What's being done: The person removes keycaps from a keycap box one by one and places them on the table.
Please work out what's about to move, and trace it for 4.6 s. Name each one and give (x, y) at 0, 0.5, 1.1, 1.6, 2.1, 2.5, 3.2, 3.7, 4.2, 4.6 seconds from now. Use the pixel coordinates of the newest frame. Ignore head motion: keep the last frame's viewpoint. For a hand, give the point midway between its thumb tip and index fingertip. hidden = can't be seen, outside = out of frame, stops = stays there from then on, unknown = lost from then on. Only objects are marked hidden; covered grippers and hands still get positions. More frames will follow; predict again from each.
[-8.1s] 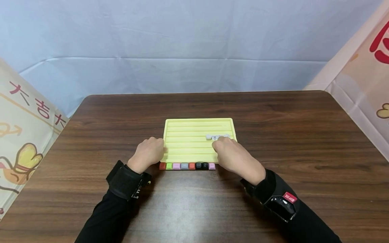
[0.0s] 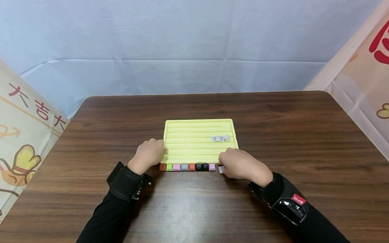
right hand: (232, 168) (230, 169) (229, 167) (228, 167) (230, 168) (229, 167) (229, 167) (231, 164) (234, 157) unknown

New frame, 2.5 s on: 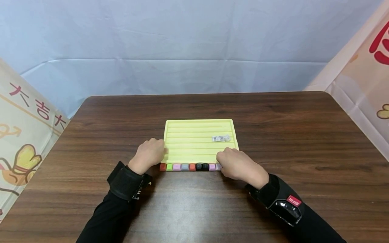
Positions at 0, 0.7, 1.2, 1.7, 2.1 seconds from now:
right hand: (229, 167) (230, 167) (231, 164) (234, 157) unknown

